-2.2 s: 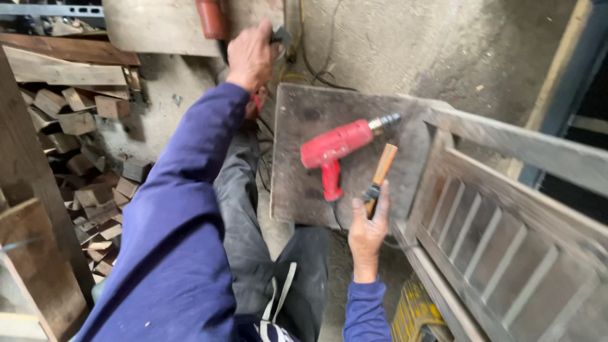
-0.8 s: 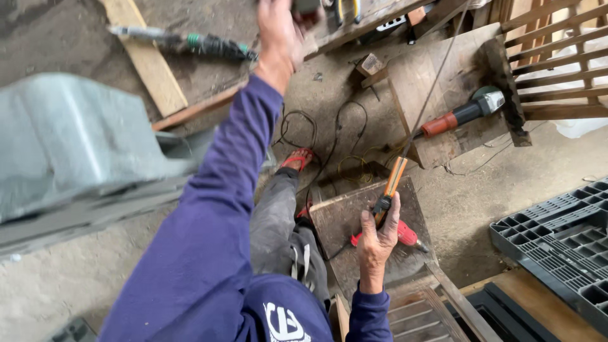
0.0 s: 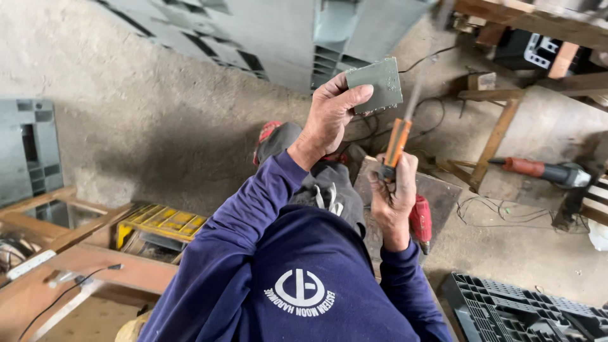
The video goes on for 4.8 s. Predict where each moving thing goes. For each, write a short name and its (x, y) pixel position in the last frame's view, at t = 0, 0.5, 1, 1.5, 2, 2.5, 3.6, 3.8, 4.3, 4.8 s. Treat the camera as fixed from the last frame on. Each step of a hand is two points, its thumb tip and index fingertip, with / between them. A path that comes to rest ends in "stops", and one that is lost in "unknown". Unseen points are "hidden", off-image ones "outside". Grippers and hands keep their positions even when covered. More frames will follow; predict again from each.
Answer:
hand saw with orange and black handle: (408, 116) (198, 24) outside outside outside outside outside outside outside outside
small gray square plastic piece: (374, 85) (164, 23) outside outside outside outside outside outside outside outside
left hand: (364, 90)/(367, 79) (151, 23)/(164, 19) outside outside outside outside outside outside outside outside
right hand: (370, 175)/(399, 153) (195, 103)/(198, 67) (132, 60)/(161, 29) (158, 53)/(165, 4) (148, 60)/(149, 8) (155, 55)/(162, 2) (155, 56)/(164, 4) (146, 51)/outside (147, 49)/(171, 0) (194, 78)/(188, 27)

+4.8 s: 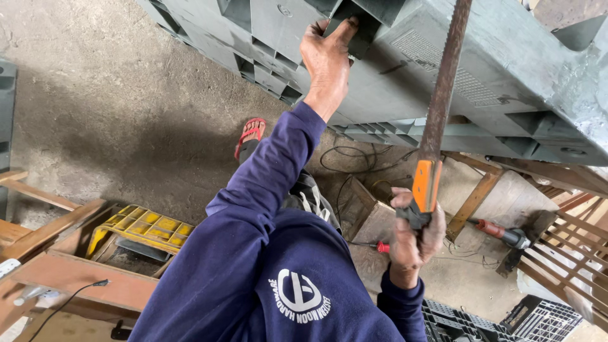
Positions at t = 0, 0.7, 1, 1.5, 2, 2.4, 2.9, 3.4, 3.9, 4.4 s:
hand saw with orange and black handle: (436, 122) (448, 95) (423, 90) (458, 87) (454, 88) (456, 87) (447, 85) (446, 95) (443, 93) (424, 80)
small gray square plastic piece: (356, 30) (351, 26) (346, 26) (347, 32) (341, 29) stops
left hand: (354, 16)/(336, 20) (341, 21)/(342, 32) (341, 20)/(345, 36) (335, 24)/(338, 40) (333, 25)/(329, 22) (331, 29)/(326, 15) stops
right hand: (405, 217)/(437, 200) (454, 207)/(480, 177) (490, 172)/(511, 145) (549, 160)/(565, 127) (527, 153)/(543, 121) (523, 151)/(541, 117) (499, 144)/(518, 116) (489, 144)/(508, 118) (486, 146)/(502, 118) (475, 135)/(487, 110)

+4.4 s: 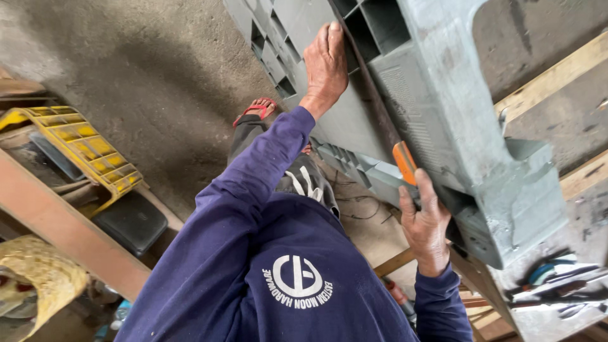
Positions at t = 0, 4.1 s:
hand saw with orange and black handle: (390, 131) (377, 299)
small gray square plastic piece: (348, 52) (335, 274)
left hand: (337, 46)/(337, 26) outside
right hand: (408, 200)/(425, 183) (358, 297)/(365, 290)

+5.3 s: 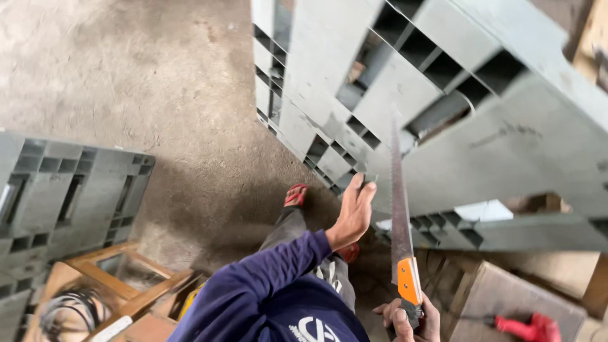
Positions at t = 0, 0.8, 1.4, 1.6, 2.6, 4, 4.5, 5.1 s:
hand saw with orange and black handle: (402, 233) (202, 90) outside outside outside outside outside outside
small gray square plastic piece: (369, 181) (169, 63) outside outside outside outside outside outside
left hand: (372, 185)/(373, 186) (152, 59)/(162, 58) outside outside outside outside outside outside
right hand: (402, 308)/(410, 283) (207, 141)/(224, 125) (67, 2)/outside outside outside outside outside outside

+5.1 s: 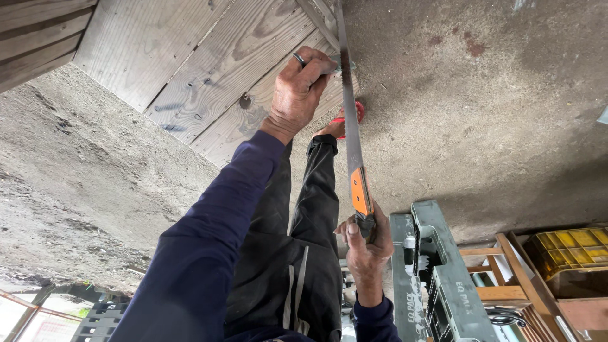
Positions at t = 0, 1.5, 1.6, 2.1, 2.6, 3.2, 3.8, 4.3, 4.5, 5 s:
hand saw with orange and black handle: (353, 144) (345, 116) (345, 122) (343, 75) (336, 59) (338, 107) (334, 107) (326, 50) (324, 55) (328, 70)
small gray square plastic piece: (334, 67) (337, 58) (336, 56) (340, 55) (333, 50) (326, 42) (330, 50) (324, 36) stops
left hand: (329, 77)/(336, 66) (330, 45)/(327, 35) (330, 46)/(327, 36) (328, 51)/(328, 38) (323, 40)/(310, 14) (309, 23)/outside (311, 25)/outside (308, 21)/outside (307, 25)/outside (308, 25)/outside
right hand: (352, 226)/(369, 201) (342, 186)/(360, 160) (344, 197)/(362, 171) (338, 147)/(354, 122) (337, 116)/(354, 84) (346, 183)/(360, 147) (345, 180)/(361, 143) (344, 116)/(349, 79) (340, 117)/(346, 80) (354, 143)/(361, 98)

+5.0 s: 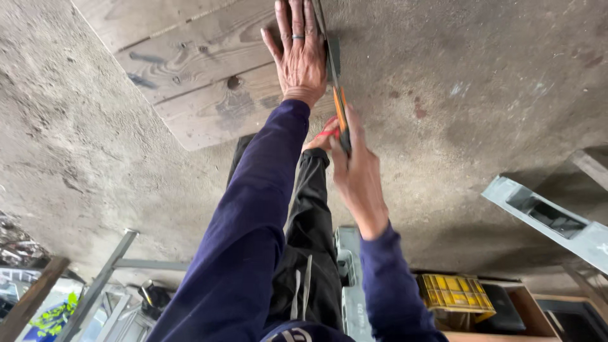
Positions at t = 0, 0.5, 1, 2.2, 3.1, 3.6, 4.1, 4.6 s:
hand saw with orange and black handle: (335, 81) (329, 49) (331, 54) (338, 78) (327, 57) (332, 48) (335, 41) (359, 108)
small gray square plastic piece: (331, 57) (330, 51) (332, 52) (335, 56) (332, 56) (336, 46) stops
right hand: (337, 149)/(355, 113) (327, 98)/(344, 63) (336, 124)/(350, 96) (339, 146)/(354, 112) (332, 117)/(341, 84) (339, 123)/(352, 90) (341, 101)/(353, 66) (355, 158)/(371, 120)

